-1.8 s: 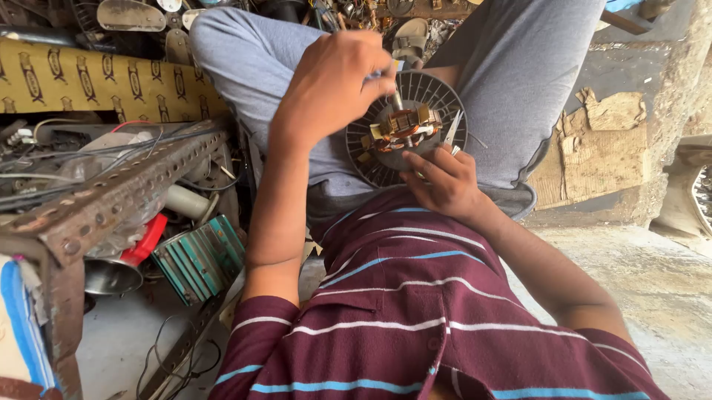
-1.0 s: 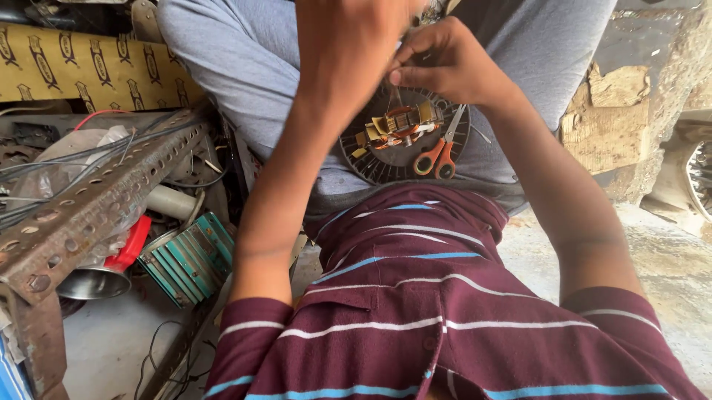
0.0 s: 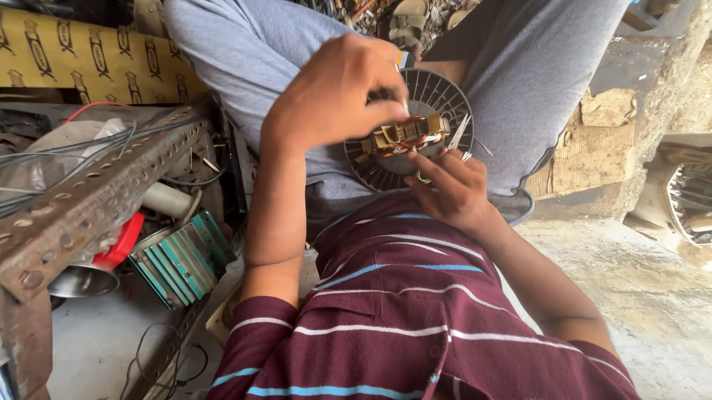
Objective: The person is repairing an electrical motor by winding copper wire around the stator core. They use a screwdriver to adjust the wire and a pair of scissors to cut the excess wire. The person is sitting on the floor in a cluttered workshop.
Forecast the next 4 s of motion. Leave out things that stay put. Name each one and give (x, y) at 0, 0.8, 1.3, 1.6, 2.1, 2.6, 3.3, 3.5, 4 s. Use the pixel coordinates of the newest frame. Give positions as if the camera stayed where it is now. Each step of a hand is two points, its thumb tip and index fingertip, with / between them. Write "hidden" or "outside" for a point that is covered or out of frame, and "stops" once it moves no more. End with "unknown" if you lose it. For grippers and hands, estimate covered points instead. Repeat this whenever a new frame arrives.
thin copper wire: (400, 111) (394, 98) (391, 93) (393, 93) (401, 94) (404, 96) (408, 82) stops
left hand: (403, 110)/(392, 98) (400, 91)/(389, 82) (395, 86)/(389, 83) (394, 88)/(389, 84) (403, 95)/(397, 92) (410, 93)/(402, 89) (413, 76)/(402, 72) stops
right hand: (409, 177)/(413, 153) (429, 170)/(421, 155) (423, 156)/(426, 148) (422, 157)/(423, 154) (404, 183)/(405, 161) (415, 158)/(424, 144) (424, 136)/(461, 95) (425, 134)/(462, 93) (431, 132)/(455, 97)

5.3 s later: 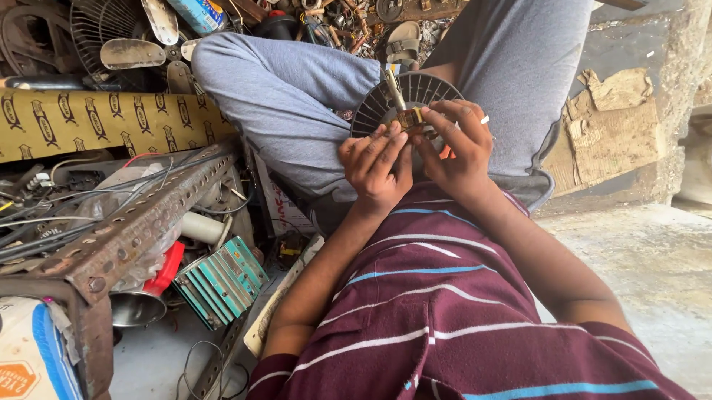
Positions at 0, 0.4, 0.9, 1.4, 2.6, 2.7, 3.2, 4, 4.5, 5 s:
thin copper wire: (405, 133) (405, 124) (378, 109) (398, 98) (381, 99) (389, 87) (338, 125) (437, 83) (342, 134) (343, 130)
left hand: (407, 142)/(402, 128) (400, 145)/(397, 114) (366, 112)/(381, 93) (405, 61)/(371, 56) (383, 74)/(376, 67) (394, 45)/(384, 42) (414, 203)/(401, 198) (422, 68)/(416, 70) (402, 188)/(391, 186) unknown
right hand: (418, 138)/(427, 109) (410, 138)/(420, 106) (429, 99)/(427, 78) (391, 95)/(387, 92) (417, 121)/(426, 123) (408, 88)/(412, 83) (425, 124)/(427, 116) (409, 94)/(397, 78) (426, 163)/(414, 144) (413, 85)/(414, 65)

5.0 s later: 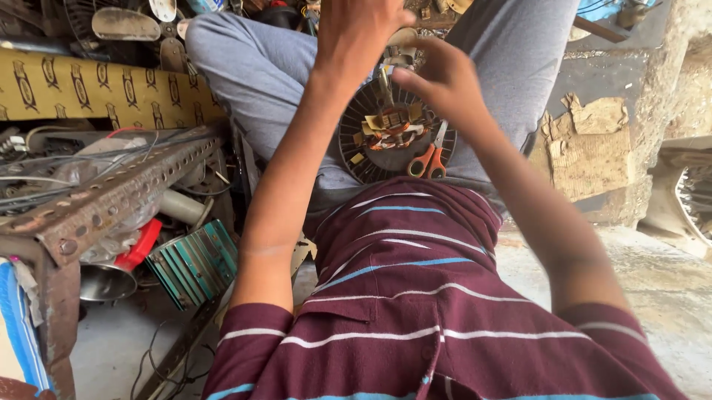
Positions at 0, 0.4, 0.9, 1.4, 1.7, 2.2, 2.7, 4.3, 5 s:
thin copper wire: (332, 116) (334, 113) (381, 83) (383, 92) (382, 83) (358, 121) (377, 112) (415, 86) (387, 102)
right hand: (404, 83)/(406, 64) (418, 98)/(418, 88) (409, 153)/(415, 143) (399, 145)/(387, 137) (413, 120)/(412, 116) (407, 95)/(403, 89) (402, 166)/(396, 138) (404, 82)/(402, 80) (400, 169)/(397, 141)

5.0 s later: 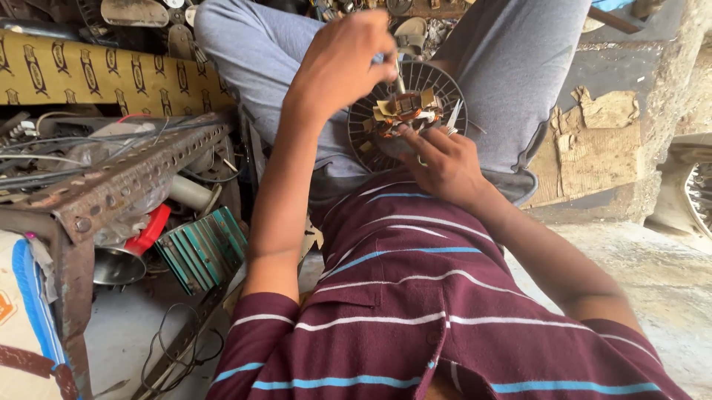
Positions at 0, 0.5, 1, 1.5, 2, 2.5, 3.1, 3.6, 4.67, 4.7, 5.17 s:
thin copper wire: (393, 89) (411, 75) (388, 121) (400, 86) (394, 134) (400, 83) (400, 114) (412, 87) (398, 93) (399, 93) (353, 125)
left hand: (395, 69)/(381, 63) (408, 40)/(393, 41) (386, 110)/(368, 113) (415, 11)/(400, 19) (385, 126)/(371, 129) (406, 7)/(397, 16) (400, 109)/(389, 108) (425, 18)/(421, 19) outside/(408, 5) (418, 0)/(408, 7) (405, 171)/(394, 165)
right hand: (406, 157)/(403, 128) (401, 65)/(394, 57) (413, 155)/(409, 128) (400, 63)/(391, 52) (418, 153)/(411, 131) (398, 53)/(396, 43) (419, 165)/(414, 139) (405, 75)/(399, 60) (409, 75)/(408, 60) (404, 73)/(400, 60) (426, 149)/(419, 135)

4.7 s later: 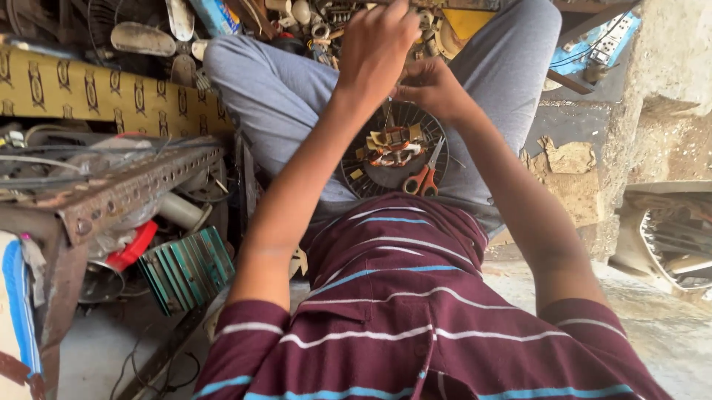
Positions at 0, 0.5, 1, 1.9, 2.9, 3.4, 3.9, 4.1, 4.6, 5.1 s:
thin copper wire: (390, 110) (347, 134) (398, 107) (398, 102) (392, 110) (391, 113) (395, 104) (351, 125) (385, 121) (419, 101)
left hand: (413, 30)/(404, 35) (393, 180)/(383, 174) (431, 31)/(419, 27) (412, 69)/(406, 59) (394, 101)/(392, 91) (391, 102)/(390, 91) (398, 42)/(388, 51) (416, 195)/(409, 186) (383, 103)/(372, 102) (410, 91)/(399, 94)
right hand: (396, 93)/(393, 81) (413, 163)/(407, 149) (404, 94)/(407, 84) (412, 103)/(421, 95) (415, 154)/(421, 149) (402, 149)/(395, 139) (393, 91)/(391, 87) (412, 110)/(408, 106) (398, 173)/(396, 148) (401, 94)/(397, 87)

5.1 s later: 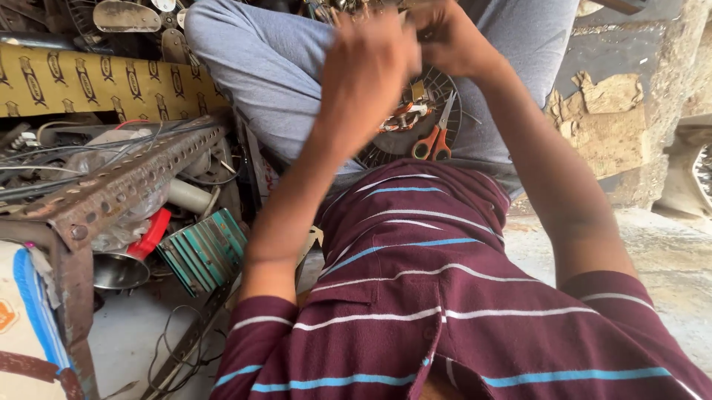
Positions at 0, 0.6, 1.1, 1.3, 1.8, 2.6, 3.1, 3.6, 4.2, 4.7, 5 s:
thin copper wire: (415, 67) (385, 92) (395, 82) (350, 112) (387, 82) (331, 112) (328, 52) (391, 80) (335, 75) (394, 133) (386, 78)
left hand: (403, 56)/(392, 61) (383, 84)/(376, 73) (397, 29)/(389, 40) (411, 159)/(402, 156) (389, 61)/(374, 63) (395, 171)/(392, 172) (391, 91)/(377, 91) (395, 67)/(383, 69) (418, 122)/(402, 130) (390, 132)/(382, 138) (390, 56)/(380, 54)
right hand: (395, 60)/(390, 52) (402, 155)/(396, 129) (396, 60)/(393, 55) (419, 74)/(413, 67) (403, 153)/(399, 126) (410, 104)/(407, 96) (404, 150)/(403, 131) (409, 144)/(412, 129) (408, 91)/(408, 85) (413, 159)/(406, 136) (417, 158)/(420, 148)

